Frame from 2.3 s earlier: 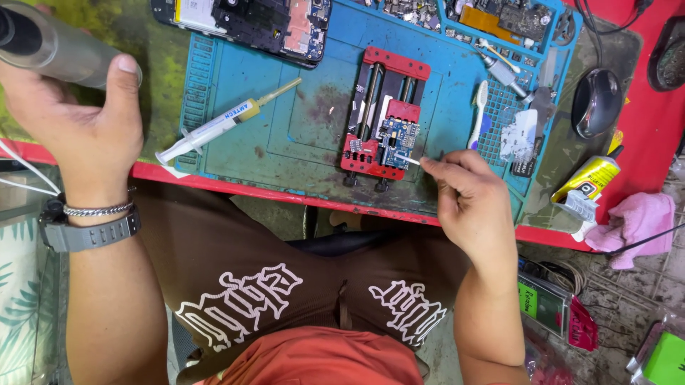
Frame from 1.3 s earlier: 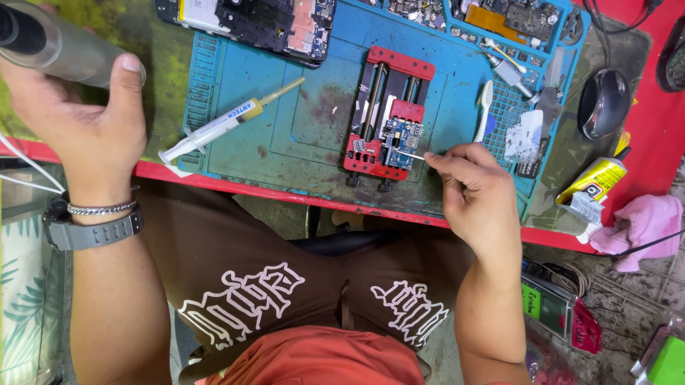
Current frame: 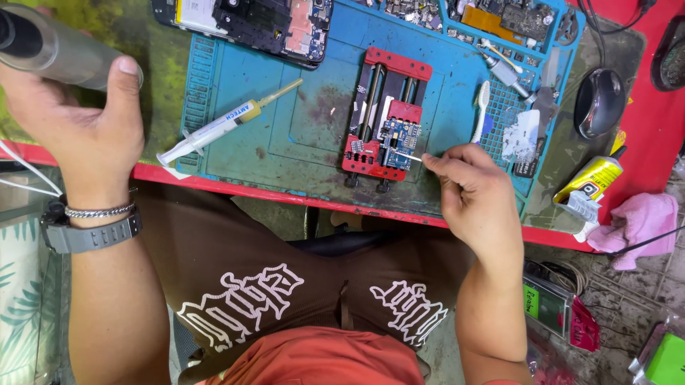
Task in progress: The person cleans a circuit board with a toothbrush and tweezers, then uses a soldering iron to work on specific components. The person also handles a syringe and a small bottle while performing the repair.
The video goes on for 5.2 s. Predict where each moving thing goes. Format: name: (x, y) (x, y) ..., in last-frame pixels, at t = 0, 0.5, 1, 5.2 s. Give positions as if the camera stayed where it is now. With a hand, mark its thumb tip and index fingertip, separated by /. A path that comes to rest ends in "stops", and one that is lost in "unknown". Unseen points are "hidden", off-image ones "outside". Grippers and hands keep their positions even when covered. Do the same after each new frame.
clear spray bottle with black nozzle: (62, 50) (61, 48) (63, 48) (90, 70)
metal tweezers: (417, 159) (415, 162) (416, 157) (522, 223)
left hand: (125, 57)/(49, 16) (123, 54)/(47, 13) (124, 56)/(48, 12) (95, 56)/(95, 113)
right hand: (447, 171)/(423, 161) (451, 179)/(421, 164) (444, 169)/(422, 158) (536, 254)/(529, 227)

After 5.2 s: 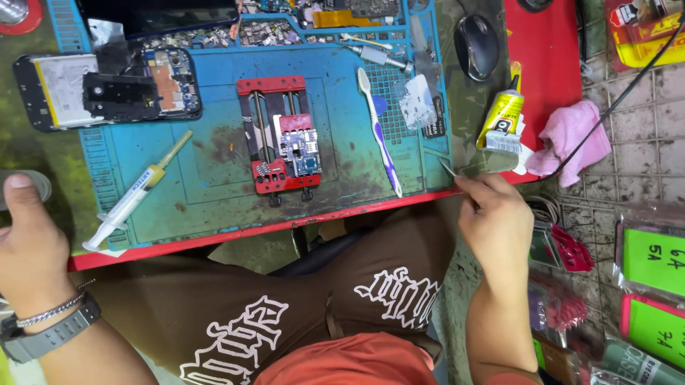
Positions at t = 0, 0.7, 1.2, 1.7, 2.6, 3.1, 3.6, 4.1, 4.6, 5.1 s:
clear spray bottle with black nozzle: (19, 189) (10, 193) (20, 190) (29, 188) outside outside outside (109, 256) (268, 170) (280, 163)
metal tweezers: (455, 176) (454, 171) (458, 165) (456, 178) (373, 215) (355, 144) (346, 152) stops
left hand: (16, 176)/(41, 224) (20, 182)/(20, 187) unknown
right hand: (475, 200)/(459, 178) (470, 195)/(461, 174) (473, 189)/(464, 164) (463, 192)/(450, 151) (384, 238)/(373, 233) (357, 159)/(364, 153) (370, 141)/(380, 122) (372, 138)/(375, 125) (369, 144)/(376, 133) (370, 145)/(376, 134)

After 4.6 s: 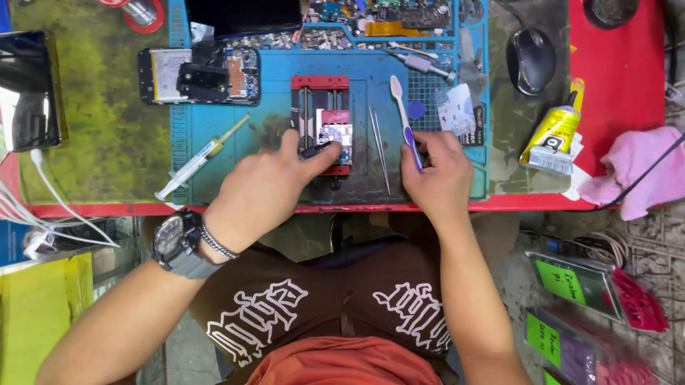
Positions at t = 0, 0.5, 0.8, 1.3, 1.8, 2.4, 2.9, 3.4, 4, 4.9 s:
clear spray bottle with black nozzle: (304, 155) (316, 151) (313, 139) (299, 136) (298, 140) (300, 133) (254, 142) (244, 145) (304, 136) (318, 145)
left hand: (285, 173)/(335, 151) (295, 158)/(339, 144) (295, 152)/(335, 136) (282, 156)/(321, 132) (285, 156)/(321, 134) (282, 148)/(321, 128) (287, 155)/(241, 91) (275, 152)/(225, 99) (284, 148)/(329, 131) (298, 154)/(342, 141)

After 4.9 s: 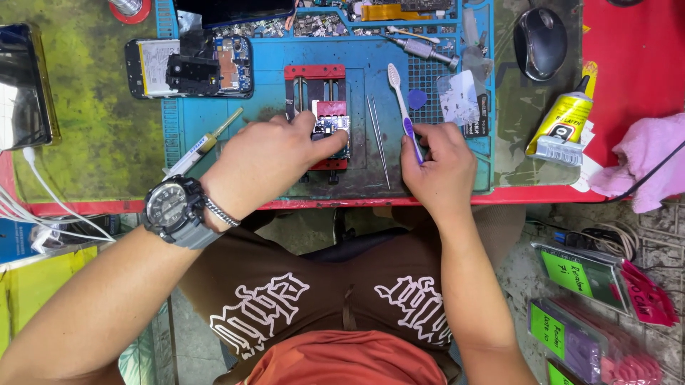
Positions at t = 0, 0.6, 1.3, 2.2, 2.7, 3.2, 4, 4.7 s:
clear spray bottle with black nozzle: (314, 138) (143, 114) (70, 97) (80, 108) (84, 108) (83, 108) stops
white and purple toothbrush: (408, 123) (412, 117) (389, 173) (373, 170) (371, 167) (374, 179) (360, 156) (365, 146)
left hand: (292, 147)/(338, 133) (165, 132)/(107, 66) (116, 92)/(85, 89) (115, 95)/(104, 94) (119, 93)/(110, 96) (115, 96)/(100, 93) (107, 91)/(78, 91) (111, 89)/(84, 93)
right hand: (406, 138)/(412, 129) (415, 135)/(416, 126) (404, 185)/(390, 174) (382, 182)/(379, 183) (381, 182)/(372, 177) (380, 191)/(374, 193) (368, 169)/(365, 171) (375, 156)/(365, 152)

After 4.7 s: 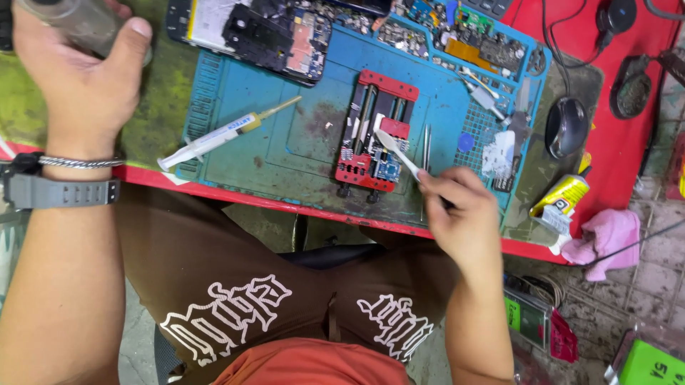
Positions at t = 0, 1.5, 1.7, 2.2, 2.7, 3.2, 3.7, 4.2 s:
clear spray bottle with black nozzle: (81, 19) (63, 6) (66, 6) (64, 6) (65, 10) (65, 8) (66, 6) (69, 11)
white and purple toothbrush: (418, 173) (410, 186) (412, 187) (415, 200) (407, 210) (421, 205) (421, 186) (422, 195)
left hand: (137, 12)/(97, 4) (133, 13)/outside stops
right hand: (426, 186)/(418, 180) (416, 204)/(407, 205) (417, 203)/(409, 204) (425, 218)/(414, 214) (413, 223)/(404, 224) (429, 220)/(421, 216) (429, 199)/(419, 196) (426, 209)/(419, 210)

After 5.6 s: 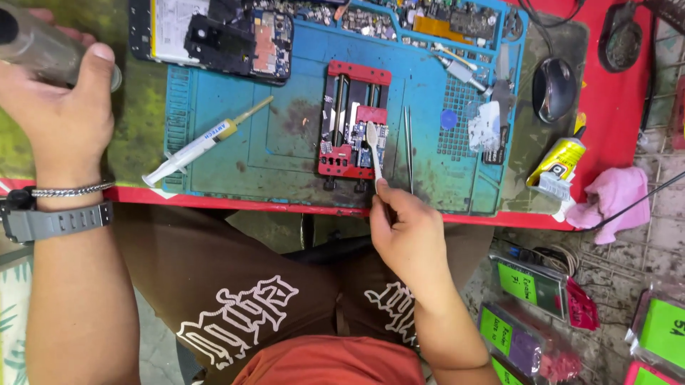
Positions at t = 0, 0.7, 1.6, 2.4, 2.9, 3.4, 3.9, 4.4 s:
white and purple toothbrush: (379, 180) (380, 209) (412, 185) (396, 194) (379, 193) (380, 178) (396, 174) (460, 133)
right hand: (379, 199)/(377, 186) (381, 229)/(376, 215) (409, 204)/(409, 190) (400, 213)/(392, 224) (383, 213)/(374, 209) (389, 191)/(382, 189) (413, 190)/(404, 184) (464, 145)/(475, 128)

